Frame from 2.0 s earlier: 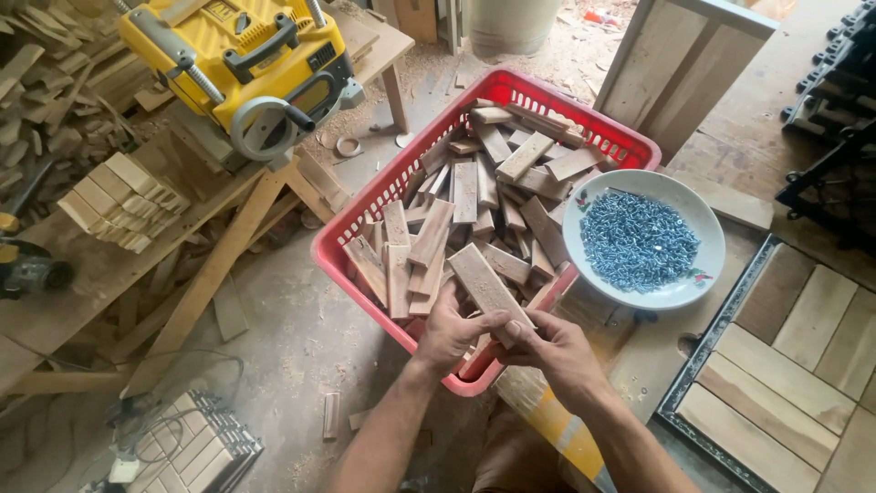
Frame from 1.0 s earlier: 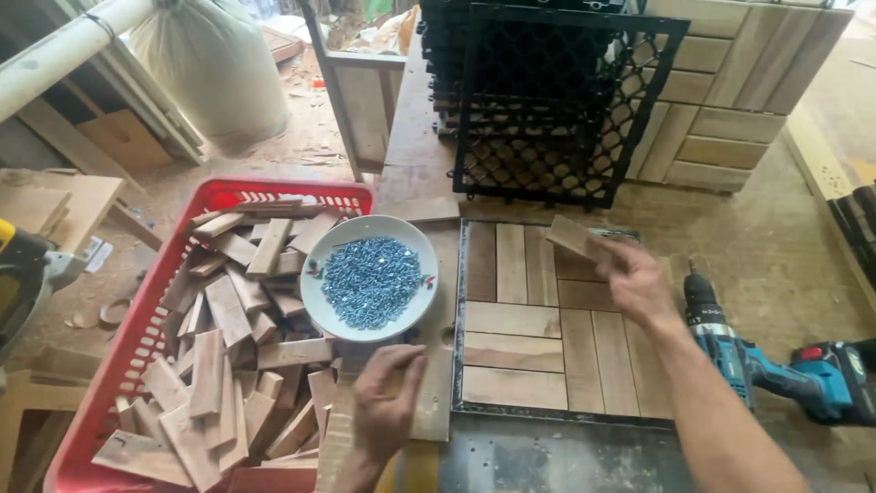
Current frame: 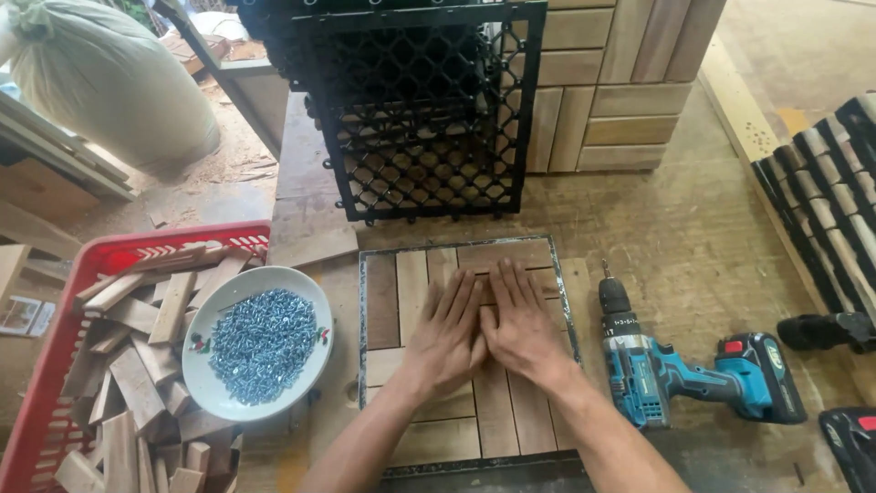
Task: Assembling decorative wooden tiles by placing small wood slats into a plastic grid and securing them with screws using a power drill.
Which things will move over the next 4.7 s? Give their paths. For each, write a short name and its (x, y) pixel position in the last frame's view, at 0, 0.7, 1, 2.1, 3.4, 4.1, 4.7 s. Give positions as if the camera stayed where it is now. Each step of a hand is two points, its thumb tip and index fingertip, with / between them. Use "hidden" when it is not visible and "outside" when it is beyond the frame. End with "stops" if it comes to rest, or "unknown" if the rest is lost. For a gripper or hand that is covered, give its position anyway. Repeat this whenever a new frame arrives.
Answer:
black plastic grid: (428, 116) (428, 116) (428, 116) (459, 133) (470, 354) (460, 369) (464, 362)
left hand: (489, 336)/(479, 285) (491, 435)/(431, 337) (484, 417)/(444, 334) (324, 193)/(318, 167) (371, 413)/(365, 389) (421, 410)/(396, 363) (479, 402)/(441, 345)
right hand: (485, 312)/(491, 272) (467, 381)/(481, 319) (471, 376)/(485, 320) (574, 203)/(583, 176) (586, 385)/(576, 366) (550, 389)/(559, 356) (506, 384)/(536, 336)

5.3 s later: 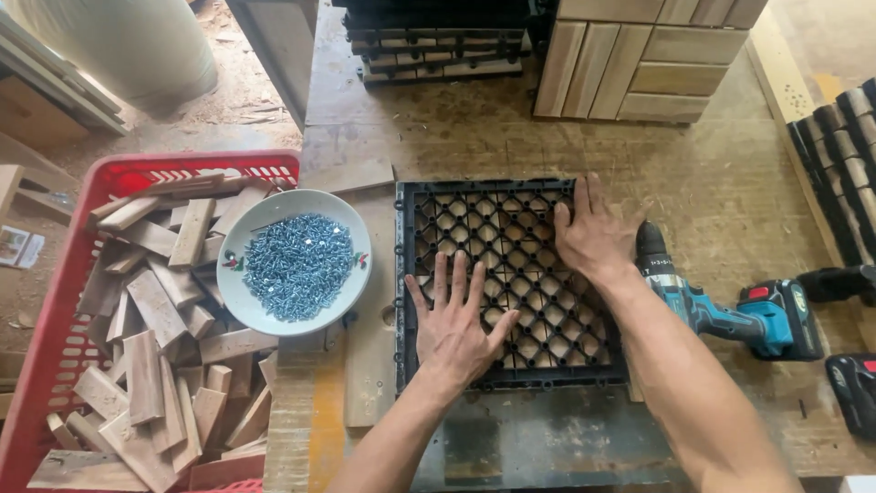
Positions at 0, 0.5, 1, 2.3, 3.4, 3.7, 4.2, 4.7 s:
black plastic grid: (506, 281) (498, 280) (485, 271) (496, 271) (498, 277) (504, 287) (504, 282) (489, 255)
left hand: (519, 310)/(480, 263) (527, 313)/(481, 258) (521, 308)/(481, 253) (520, 306)/(477, 249) (526, 313)/(482, 251) (508, 323)/(460, 267) (500, 327)/(453, 271) (487, 416)/(476, 320)
right hand: (557, 203)/(580, 176) (536, 192)/(577, 174) (440, 182)/(446, 175) (405, 133)/(419, 129) (548, 241)/(570, 202) (546, 240)/(571, 202) (544, 300)/(573, 255) (552, 402)/(560, 314)

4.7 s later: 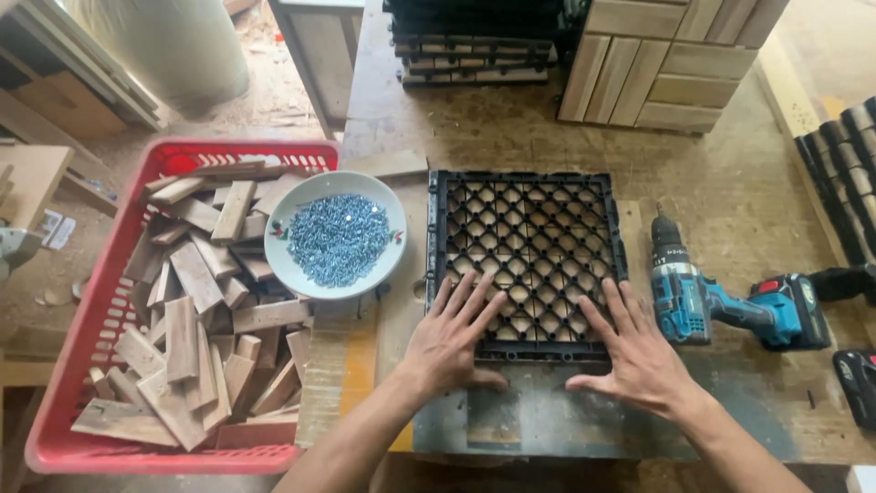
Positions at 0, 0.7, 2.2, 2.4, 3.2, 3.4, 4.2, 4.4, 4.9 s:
blue cordless drill: (712, 304) (712, 304) hidden (628, 315) (534, 238) (530, 249) (683, 293) (677, 336) (690, 349)
small silver screw: hidden hidden (483, 318) (472, 300) hidden hidden hidden hidden hidden
small silver screw: hidden hidden hidden hidden hidden hidden hidden (488, 286) (516, 295)
left hand: (508, 391)/(504, 296) (426, 285)/(404, 238) (465, 310)/(486, 317) (456, 306)/(443, 272) (469, 317)/(452, 258) (469, 318)/(451, 260) (353, 243)/(355, 245) (468, 279)/(476, 280) (505, 296)/(514, 295)
right hand: (570, 383)/(581, 298) (643, 335)/(640, 268) unknown

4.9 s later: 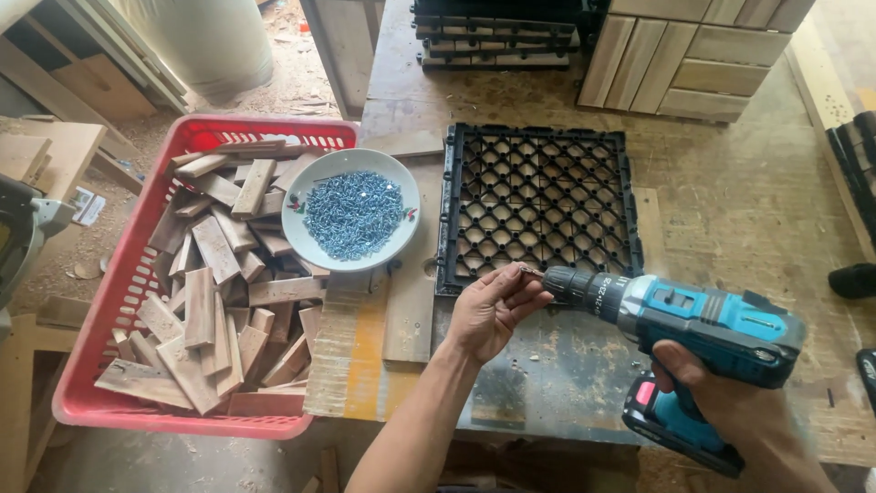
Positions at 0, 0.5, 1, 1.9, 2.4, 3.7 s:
blue cordless drill: (705, 336) (679, 269) (619, 237) (573, 240) (618, 230) (728, 389)
left hand: (516, 271)/(526, 271) (515, 275)/(505, 261) (523, 292)/(505, 263) (363, 218)/(357, 220) (360, 210)/(355, 211) (559, 283)/(568, 292)
right hand: (657, 341)/(676, 343) (638, 296)/(660, 257) (584, 266)/(600, 244) (541, 276)/(578, 250) (588, 274)/(597, 216) (796, 454)/(685, 422)

